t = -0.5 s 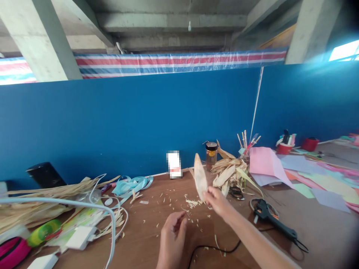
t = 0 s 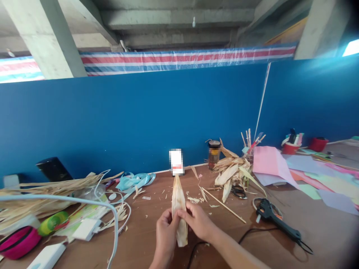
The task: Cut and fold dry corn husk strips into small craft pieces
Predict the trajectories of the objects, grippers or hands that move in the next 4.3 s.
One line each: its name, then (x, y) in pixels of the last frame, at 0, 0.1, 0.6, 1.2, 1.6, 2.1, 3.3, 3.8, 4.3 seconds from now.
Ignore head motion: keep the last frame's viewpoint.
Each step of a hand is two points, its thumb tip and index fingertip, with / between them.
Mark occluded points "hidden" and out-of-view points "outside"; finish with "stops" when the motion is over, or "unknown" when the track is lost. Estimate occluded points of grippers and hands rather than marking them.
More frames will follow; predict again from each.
pale leaf-shaped corn husk: (179, 208) (180, 208) (183, 209) (208, 183) stops
yellowish leaf-shaped corn husk: (227, 175) (227, 175) (227, 175) (227, 175) (240, 171) (228, 179) (174, 206) (184, 215) (189, 214)
left hand: (181, 212)/(182, 211) (180, 211)/(182, 212) (176, 208)/(178, 208) (184, 214)/(180, 207) (188, 215)/(183, 208) (187, 216)/(183, 209) (175, 207)/(175, 206) (177, 208)/(180, 207) (185, 211)/(189, 213)
right hand: (181, 210)/(181, 213) (183, 208)/(181, 215) (188, 205)/(189, 216) (214, 176)/(216, 176) (227, 181)/(225, 177) (231, 179)/(226, 178) (189, 211)/(183, 203) (186, 206)/(187, 214) (192, 201)/(192, 210)

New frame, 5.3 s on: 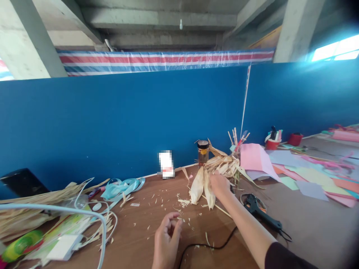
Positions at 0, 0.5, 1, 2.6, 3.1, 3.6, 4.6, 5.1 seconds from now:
bunch of corn husks on a stem: (219, 161) (219, 161) (219, 159) (243, 136) (206, 158) (161, 194) (175, 190) (167, 195)
left hand: (182, 221)/(179, 215) (182, 223)/(180, 216) (181, 221)/(178, 215) (184, 226)/(183, 219) (174, 217)/(177, 213) (166, 214)/(167, 209) (170, 216)/(171, 206) (174, 221)/(172, 214)
right hand: (215, 179)/(211, 178) (213, 174)/(211, 175) (217, 161)/(215, 157) (239, 144)/(240, 139) (204, 159)/(202, 155) (175, 200)/(170, 196) (176, 203)/(172, 201) (175, 204)/(171, 203)

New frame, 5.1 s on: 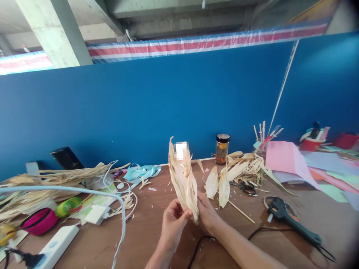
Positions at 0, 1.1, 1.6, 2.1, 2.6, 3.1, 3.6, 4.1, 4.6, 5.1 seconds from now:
bunch of corn husks on a stem: (185, 185) (190, 185) (194, 183) (192, 182) (191, 178) (186, 187) (189, 181) (190, 178) (190, 179) (194, 176)
narrow corn husk strip: hidden hidden (171, 184) (178, 187) (174, 188) (168, 189) (161, 197) (175, 187) (168, 187) (174, 180)
left hand: (192, 211)/(190, 204) (175, 200)/(169, 192) (181, 202)/(184, 199) (189, 207)/(188, 202) (185, 205)/(183, 200) (178, 202)/(177, 201) (176, 200)/(178, 202) (179, 200)/(181, 198) (178, 200)/(180, 197) (181, 202)/(182, 200)
right hand: (193, 195)/(187, 193) (197, 191)/(193, 187) unknown

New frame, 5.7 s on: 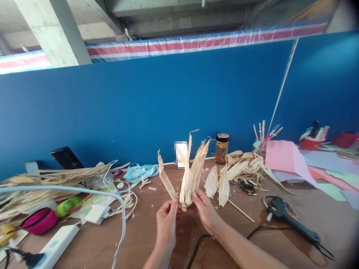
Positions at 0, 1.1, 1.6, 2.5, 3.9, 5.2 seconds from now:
bunch of corn husks on a stem: (191, 177) (187, 181) (231, 156) (263, 149) (262, 162) (262, 162)
narrow corn husk strip: (167, 183) (166, 187) (169, 194) (175, 184) (205, 198) (197, 189)
left hand: (178, 200)/(179, 207) (181, 203)/(181, 206) (180, 201)/(179, 198) (181, 201)/(183, 207) (195, 216)/(197, 223) (184, 203)/(185, 202)
right hand: (194, 192)/(187, 190) (183, 212)/(182, 202) (207, 180)/(212, 169) (235, 163)/(247, 157) (219, 175)/(216, 181) (193, 195)/(193, 197)

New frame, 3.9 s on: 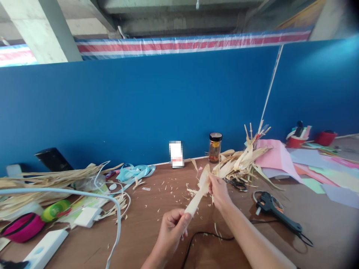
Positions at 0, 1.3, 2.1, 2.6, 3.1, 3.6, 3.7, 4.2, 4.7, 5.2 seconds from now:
yellowish leaf-shaped corn husk: (218, 184) (218, 184) (218, 184) (218, 184) (218, 184) (217, 189) (212, 187) stops
narrow corn husk strip: (198, 196) (190, 188) (182, 182) (184, 184) (183, 184) (183, 183) (182, 184) (168, 184) (181, 197) (162, 186)
black-handled scissors: (238, 184) (238, 184) (238, 184) (236, 188) (234, 193) (231, 198) (227, 192) (219, 154) (185, 191) (179, 212)
left hand: (188, 214)/(190, 221) (177, 202)/(178, 201) (175, 202)/(176, 204) (176, 203)/(177, 205) (176, 202)/(177, 204) (175, 202)/(176, 204) (175, 202)/(176, 204) (167, 200)/(168, 201) (168, 208)/(169, 207) (163, 201)/(166, 204)
right hand: (212, 173)/(208, 180) (186, 193)/(186, 196) (200, 192)/(195, 189) (222, 181)/(216, 178) unknown

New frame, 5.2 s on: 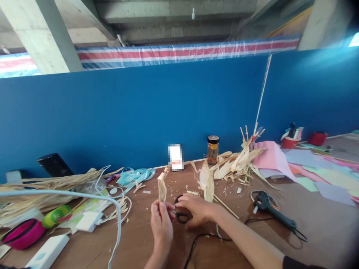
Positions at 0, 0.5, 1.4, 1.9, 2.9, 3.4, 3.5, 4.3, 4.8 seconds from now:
pale leaf-shaped corn husk: (204, 176) (209, 170) (212, 169) stops
yellowish leaf-shaped corn husk: (209, 187) (225, 176) (230, 180) stops
narrow corn husk strip: (162, 188) (164, 187) (171, 186) (185, 188) (189, 191) (182, 191) (180, 189) (186, 186) (189, 196)
black-handled scissors: (179, 211) (193, 190) stops
thin wooden stick: (225, 205) (240, 202) (234, 192) stops
left hand: (164, 202)/(167, 205) (166, 202)/(168, 204) (172, 202)/(172, 202) (184, 207)/(184, 215) (172, 200)/(172, 202) (166, 200)/(164, 200) (167, 200)/(165, 201) (182, 204)/(184, 207) (186, 209)/(187, 207)
right hand: (186, 222)/(177, 210) (205, 184)/(204, 184) (183, 201)/(185, 198) (183, 199)/(183, 201) (207, 178)/(209, 183) (208, 179)/(205, 179) (203, 180)/(199, 180) (184, 197)/(182, 202) (189, 190)/(189, 201)

